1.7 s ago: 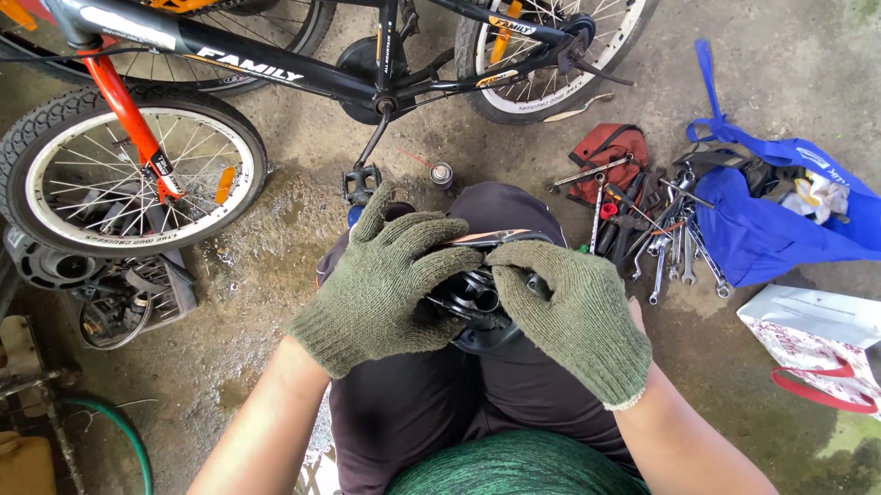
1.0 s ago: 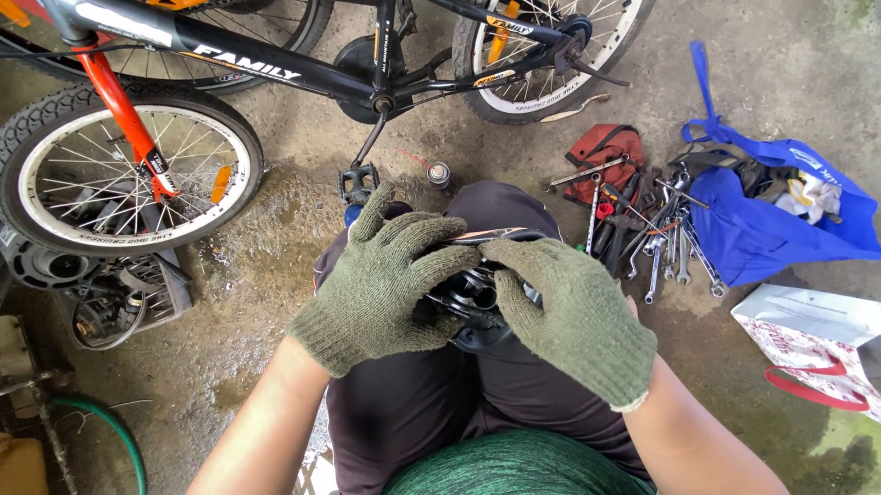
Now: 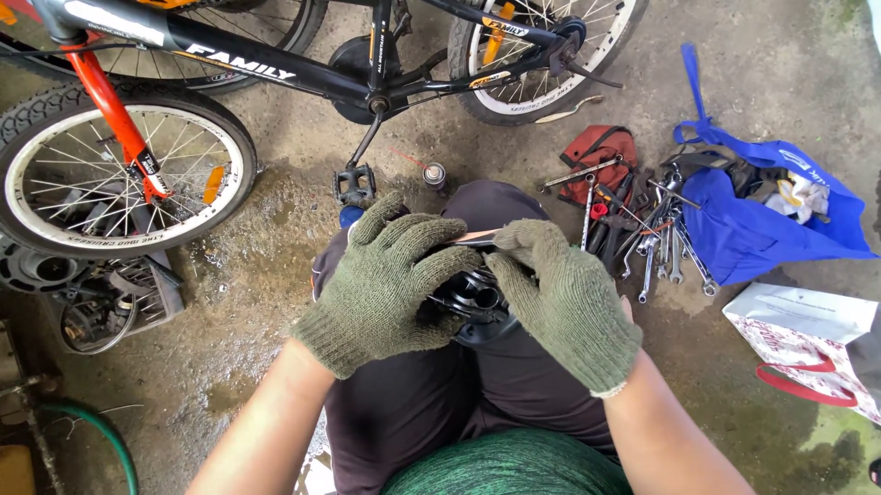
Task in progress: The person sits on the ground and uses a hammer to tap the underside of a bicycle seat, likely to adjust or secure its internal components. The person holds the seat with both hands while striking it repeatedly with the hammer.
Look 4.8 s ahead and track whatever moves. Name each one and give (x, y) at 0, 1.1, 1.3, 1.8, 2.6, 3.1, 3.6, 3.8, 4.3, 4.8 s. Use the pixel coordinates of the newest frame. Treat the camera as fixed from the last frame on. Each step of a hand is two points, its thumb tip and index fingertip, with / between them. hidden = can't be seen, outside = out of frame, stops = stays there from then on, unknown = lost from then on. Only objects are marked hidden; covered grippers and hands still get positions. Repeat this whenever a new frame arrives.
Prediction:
right hand: (498, 265)/(507, 235) (495, 265)/(520, 207) (501, 265)/(519, 203) (502, 266)/(513, 192) (517, 276)/(525, 234) (504, 273)/(516, 224) (501, 268)/(514, 211) (502, 270)/(520, 208) (504, 268)/(533, 203) (498, 265)/(519, 208)

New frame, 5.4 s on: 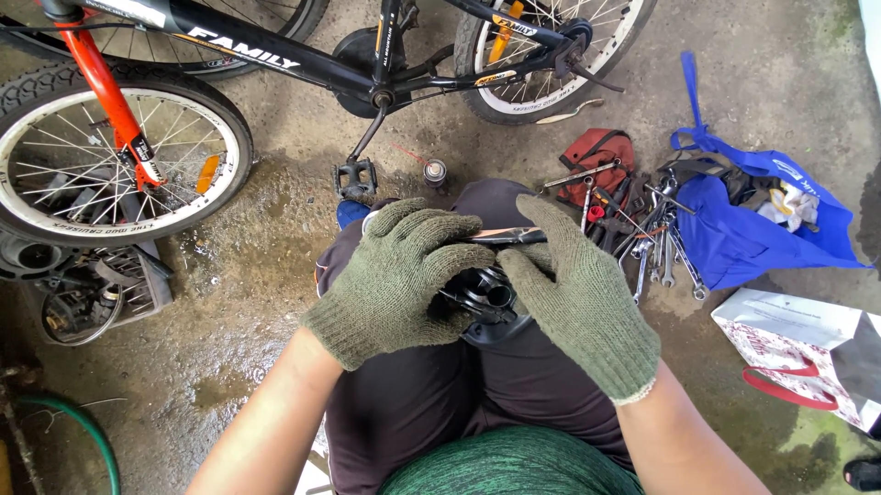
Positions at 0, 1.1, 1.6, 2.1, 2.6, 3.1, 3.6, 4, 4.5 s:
left hand: (456, 318)/(485, 253) (451, 323)/(489, 253) (452, 321)/(488, 249) (455, 317)/(490, 247) (458, 324)/(499, 247) (468, 321)/(503, 250) (474, 319)/(505, 250) (472, 319)/(503, 252) (462, 325)/(496, 255)
right hand: (510, 267)/(522, 207) (511, 268)/(538, 214) (512, 268)/(531, 214) (517, 262)/(528, 214) (520, 264)/(545, 206) (529, 267)/(563, 205) (533, 269)/(564, 205) (551, 256)/(541, 242) (542, 278)/(510, 258)

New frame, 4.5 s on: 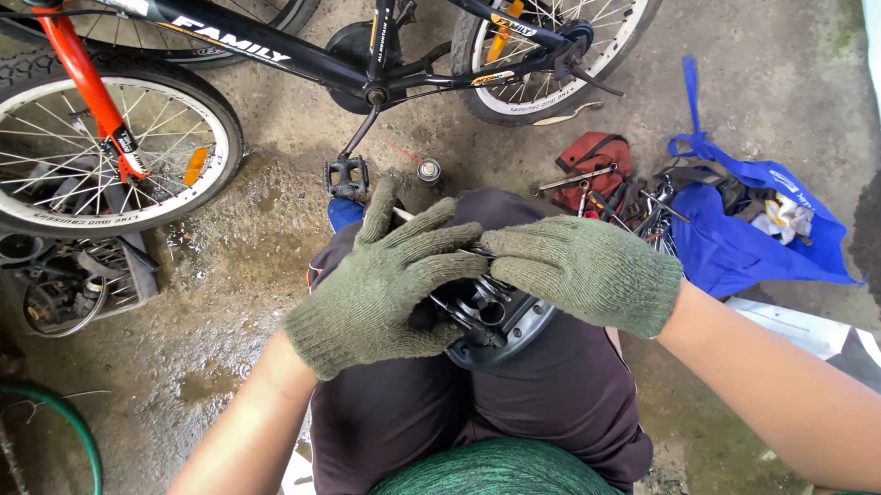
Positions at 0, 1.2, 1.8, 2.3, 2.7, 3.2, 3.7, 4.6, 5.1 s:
left hand: (445, 331)/(482, 262) (486, 319)/(446, 267) (520, 298)/(469, 231) (520, 293)/(476, 227) (524, 292)/(477, 228) (533, 276)/(486, 224) (535, 276)/(485, 227) (531, 284)/(489, 230) (535, 287)/(489, 231)
right hand: (528, 285)/(497, 264) (522, 289)/(520, 268) (534, 283)/(534, 259) (538, 281)/(536, 257) (539, 285)/(540, 260) (538, 293)/(545, 257) (539, 290)/(543, 255) (545, 295)/(551, 273) (550, 298)/(549, 262)

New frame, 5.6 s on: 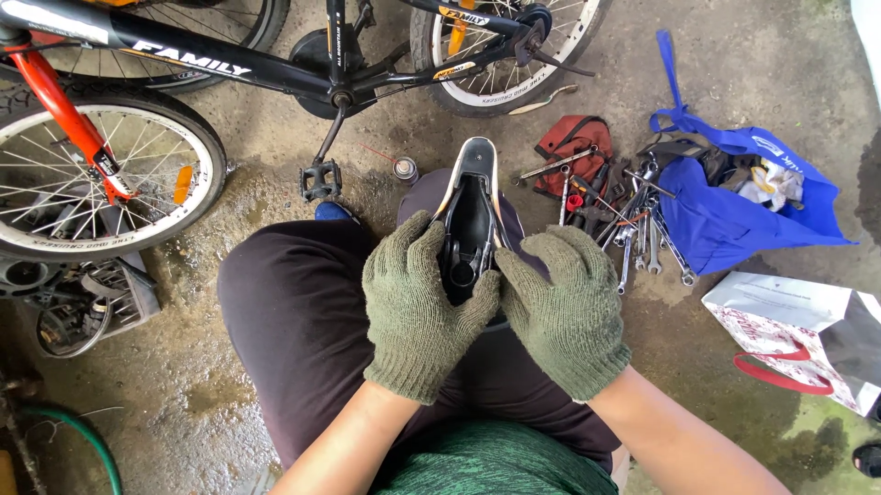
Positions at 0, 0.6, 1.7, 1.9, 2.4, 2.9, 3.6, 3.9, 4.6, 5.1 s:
left hand: (489, 276)/(439, 227) (493, 278)/(440, 225) (493, 275)/(441, 226) (493, 275)/(441, 226) (493, 276)/(441, 227) (442, 288)/(418, 240) (451, 291)/(441, 241) stops
right hand: (508, 283)/(502, 248) (511, 285)/(505, 247) (507, 287)/(506, 249) (510, 283)/(508, 243) (513, 287)/(506, 247) (508, 281)/(508, 248) (507, 280)/(512, 239) (515, 276)/(524, 244) (507, 267)/(508, 237) (512, 264)/(513, 244)

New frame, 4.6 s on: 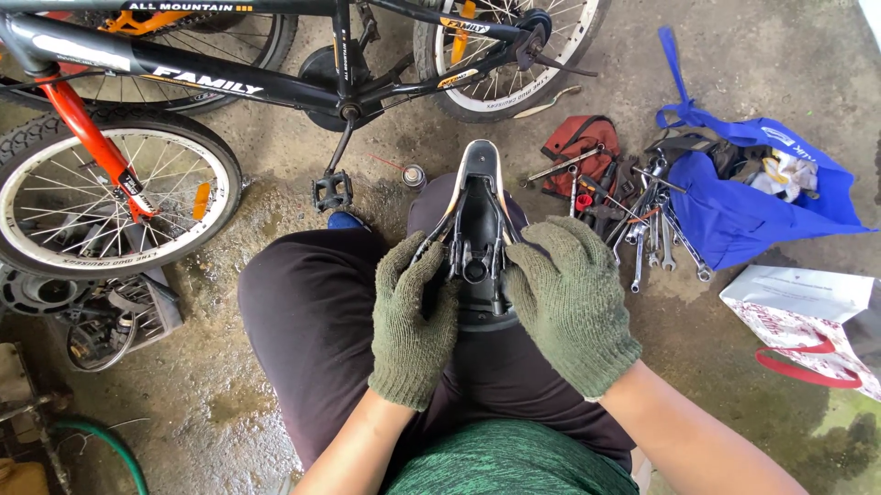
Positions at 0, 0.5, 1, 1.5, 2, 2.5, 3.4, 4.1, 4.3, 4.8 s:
right hand: (508, 265)/(507, 236) (512, 261)/(512, 243) (521, 259)/(513, 232) (501, 253)/(502, 241) (514, 257)/(511, 244) (522, 254)/(520, 226) (508, 255)/(511, 239) (515, 253)/(513, 238) (519, 252)/(512, 229) (504, 264)/(504, 237)

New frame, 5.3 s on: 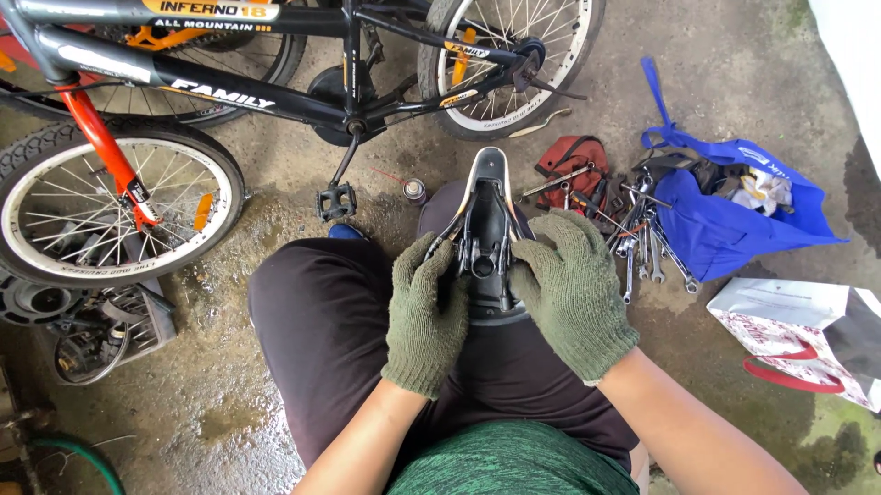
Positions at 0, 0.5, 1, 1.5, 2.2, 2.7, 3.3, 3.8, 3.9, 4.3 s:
left hand: (466, 276)/(455, 240) (463, 287)/(446, 242) (322, 331)/(301, 279) (272, 245)/(255, 196) (403, 227)/(395, 193) (410, 239)/(403, 194) (465, 233)/(471, 201) (459, 226)/(464, 194) (456, 223)/(462, 194) (452, 214)/(455, 187)
right hand: (510, 260)/(511, 237) (514, 255)/(511, 224) (406, 292)/(397, 258) (368, 217)/(375, 169) (619, 282)/(629, 280) (713, 281)/(738, 281) (606, 324)/(583, 301) (580, 310)/(561, 294) (603, 306)/(582, 286) (617, 291)/(603, 275)

